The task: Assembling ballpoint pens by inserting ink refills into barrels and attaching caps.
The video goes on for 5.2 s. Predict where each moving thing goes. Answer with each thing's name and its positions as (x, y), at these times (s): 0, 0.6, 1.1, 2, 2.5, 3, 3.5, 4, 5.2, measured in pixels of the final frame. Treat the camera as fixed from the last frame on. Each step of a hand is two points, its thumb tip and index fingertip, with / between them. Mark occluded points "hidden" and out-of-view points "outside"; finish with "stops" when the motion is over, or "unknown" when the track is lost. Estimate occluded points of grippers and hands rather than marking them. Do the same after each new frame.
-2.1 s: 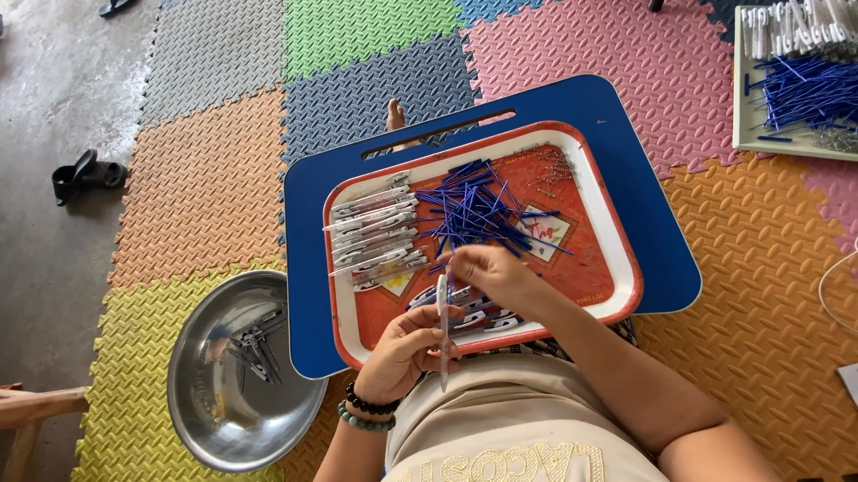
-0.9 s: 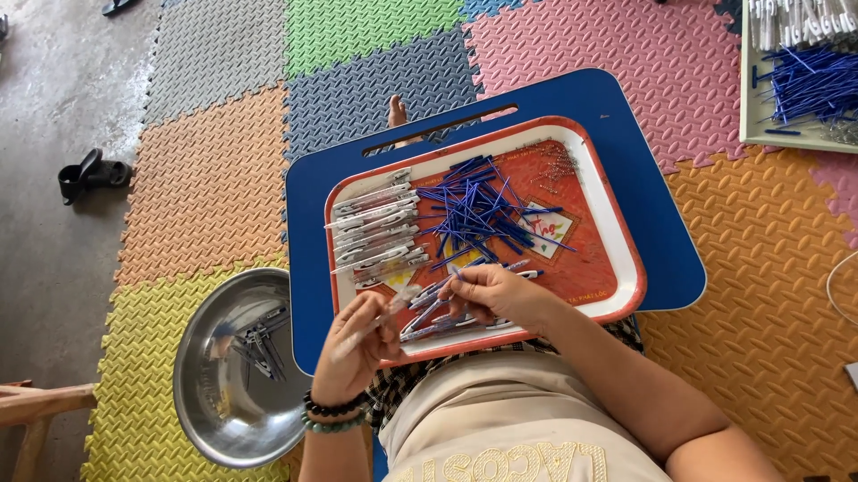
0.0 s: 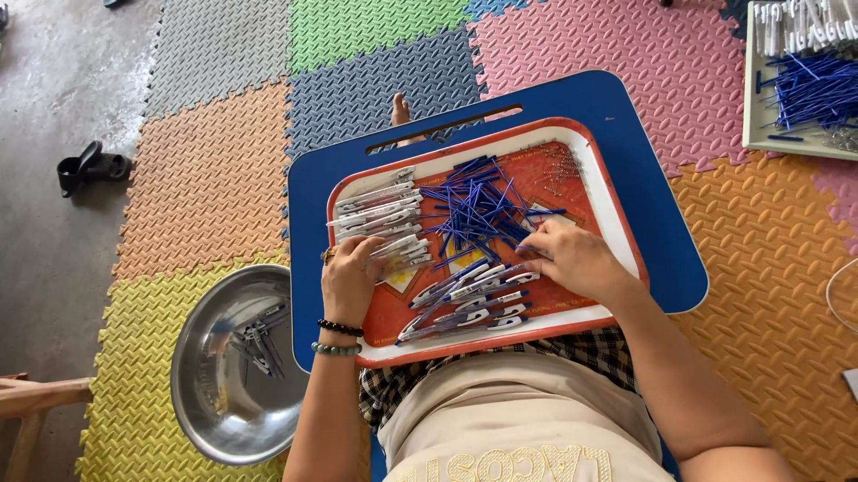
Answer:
clear pen barrel with white clip: (465, 293) (447, 267) (426, 301) (445, 308) (445, 307) (447, 308) (453, 329) (447, 329) (434, 324)
blue ink refill: (527, 246) (505, 258) (506, 239) (497, 278) (491, 300) (496, 291) (503, 257) (507, 248) hidden
left hand: (383, 258)/(384, 245) (421, 288)/(412, 257) (421, 288)/(421, 267) (449, 306)/(436, 265) (451, 310)/(432, 266) (452, 306)/(433, 263) (458, 331)/(453, 290) (451, 328)/(451, 293) (433, 297)/(446, 277)
right hand: (526, 267)/(526, 252) (493, 283)/(490, 276) (501, 240)/(487, 271) (458, 299)/(463, 293) (448, 303)/(457, 301) (453, 291)/(456, 275) (465, 272)/(466, 279) (468, 269)/(467, 269) (469, 264)/(448, 272)

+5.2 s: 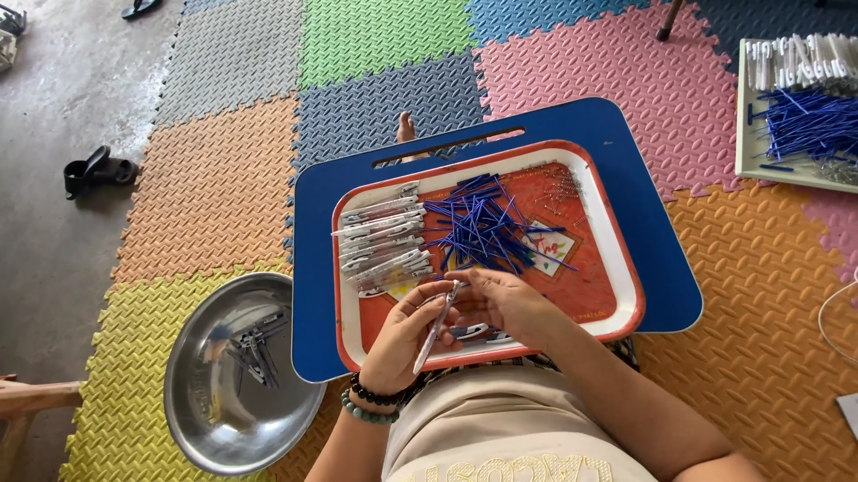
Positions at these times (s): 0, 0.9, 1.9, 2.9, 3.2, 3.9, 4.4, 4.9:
clear pen barrel with white clip: (437, 328) (418, 329) (369, 268) stops
blue ink refill: hidden (472, 277) (609, 150) hidden hidden hidden hidden hidden
left hand: (437, 302)/(450, 283) (418, 312)/(427, 287) (429, 305)/(431, 288) (450, 319)/(449, 297) stops
right hand: (473, 272)/(452, 279) (492, 259)/(479, 264) (603, 151)/(593, 154) (499, 299)/(502, 285) (497, 299)/(503, 288) (494, 300)/(500, 295) stops

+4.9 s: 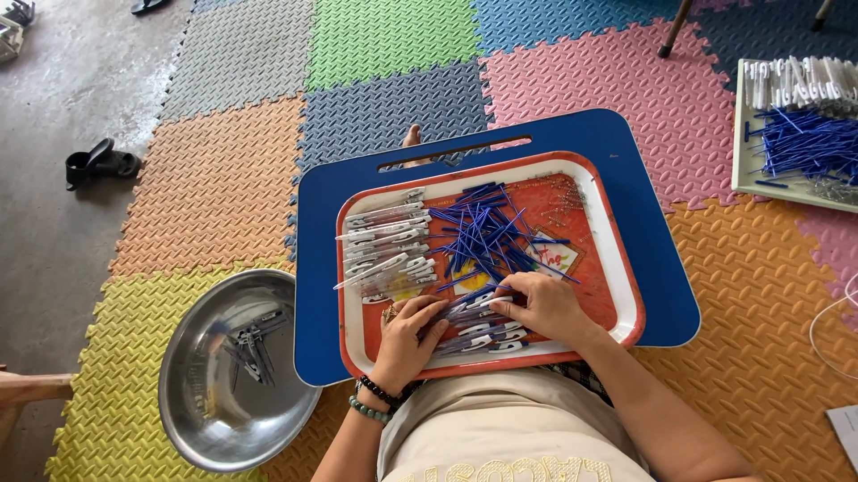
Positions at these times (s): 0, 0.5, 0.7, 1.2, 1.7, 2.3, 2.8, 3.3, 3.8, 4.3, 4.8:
clear pen barrel with white clip: (476, 309) (476, 309) (476, 309) (476, 309) (510, 303) (449, 306) (430, 307) (431, 307) (432, 302) (449, 309) (452, 309)
blue ink refill: hidden hidden hidden hidden (534, 271) (493, 250) (517, 281) (511, 295) (526, 269) (500, 302) (494, 317)
left hand: (445, 320)/(449, 301) (446, 329)/(447, 305) (446, 327)/(446, 303) (447, 323)/(449, 302) (446, 322)/(447, 300) (451, 307)/(461, 291) (430, 311)/(435, 294) (430, 309)/(436, 296) (429, 300)/(430, 275) (453, 319)/(445, 281) (452, 318)/(441, 283)
right hand: (493, 306)/(499, 301) (495, 310)/(501, 298) (495, 307)/(500, 295) (493, 305)/(502, 298) (520, 284)/(521, 280) (490, 249)/(469, 249) (501, 288)/(506, 284) (499, 301)/(504, 293) (492, 288)/(490, 283) (455, 310)/(461, 301) (453, 309)/(461, 308)

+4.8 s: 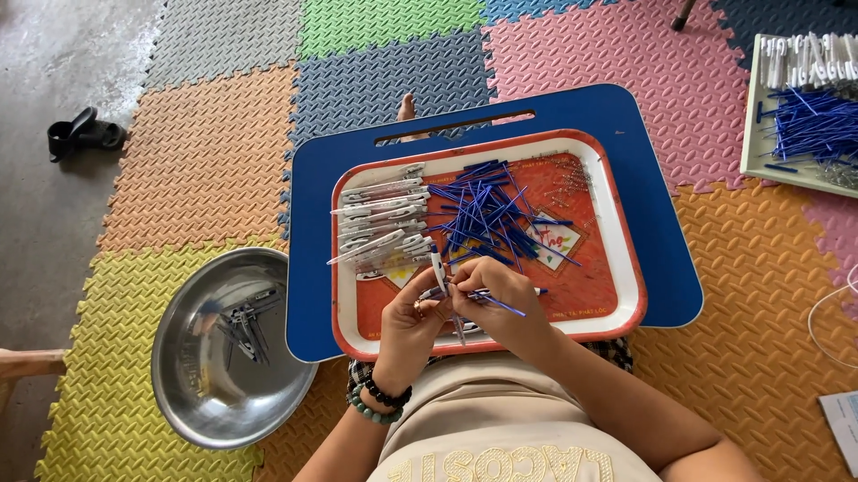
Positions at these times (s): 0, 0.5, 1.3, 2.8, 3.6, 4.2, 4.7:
clear pen barrel with white clip: (448, 293) (444, 294) (456, 337) (402, 333) (372, 228) stops
blue ink refill: (492, 301) (503, 248) (498, 209) hidden hidden hidden hidden
blue ink refill: hidden hidden hidden (466, 262) (585, 138) (553, 219) hidden
left hand: (449, 302)/(437, 266) (446, 300)/(438, 267) (455, 335)/(460, 301) (406, 310)/(411, 301) (370, 236)/(369, 231) (415, 300)/(416, 285) (431, 303)/(429, 282)
right hand: (449, 293)/(458, 293) (478, 268)/(483, 237) (510, 187)/(501, 192) (475, 258)/(463, 258) (579, 143)/(579, 147) (565, 211)/(564, 205) (582, 213)/(581, 210)

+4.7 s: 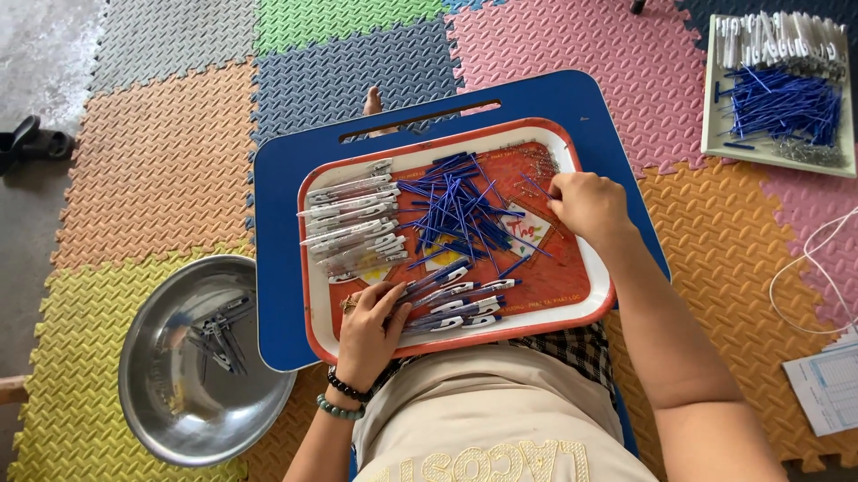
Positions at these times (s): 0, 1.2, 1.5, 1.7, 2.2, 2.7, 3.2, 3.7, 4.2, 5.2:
clear pen barrel with white clip: (429, 283) (429, 283) (429, 283) (429, 283) (423, 286) (399, 280) (420, 302) (422, 304) (420, 299) (424, 319)
blue ink refill: hidden (515, 231) (522, 236) (521, 240) (537, 172) (484, 231) (466, 283) (468, 282) (462, 302) hidden
left hand: (410, 303)/(407, 282) (387, 322)/(382, 308) (391, 300)/(385, 286) (401, 298)/(398, 285) (395, 297)/(396, 288) (354, 256)/(367, 243) (392, 269)/(405, 250) (403, 281)/(408, 254) (407, 283)/(407, 256) (416, 288)/(424, 274)
right hand: (555, 201)/(554, 198) (525, 243)/(529, 233) (536, 243)/(535, 238) (531, 243)/(529, 236) (543, 193)/(547, 187) (457, 253)/(455, 242) (426, 297)/(429, 288) (426, 295)/(429, 292) (424, 299)/(424, 295) (432, 257)/(431, 263)

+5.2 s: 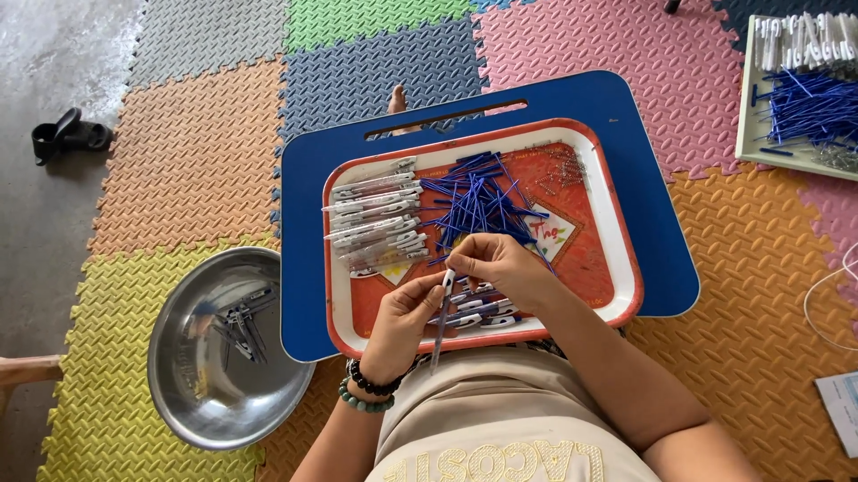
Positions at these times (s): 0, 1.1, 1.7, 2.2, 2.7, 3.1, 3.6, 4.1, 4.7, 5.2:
clear pen barrel with white clip: (442, 319) (415, 336) (389, 325) (388, 316) (385, 264) (392, 270) (392, 262) stops
blue ink refill: hidden (452, 268) (452, 269) (454, 277) (570, 152) (571, 143) (533, 229) (541, 225) (536, 242) (517, 271)
left hand: (435, 288)/(444, 275) (423, 289)/(436, 282) (408, 289)/(420, 295) (406, 286)/(417, 297) (371, 272)/(357, 261) (386, 278)/(378, 268) (346, 209)/(320, 194) (395, 178)/(367, 157) (356, 164)/(343, 145) (375, 180)/(351, 156)
right hand: (452, 258)/(451, 264) (466, 245)/(447, 253) (459, 253)/(455, 259) (458, 262)/(456, 273) (577, 139)/(569, 147) (568, 132)/(562, 147) (525, 232)/(525, 237) (535, 232)/(530, 234) (538, 251)/(533, 248) (525, 286)/(526, 274)

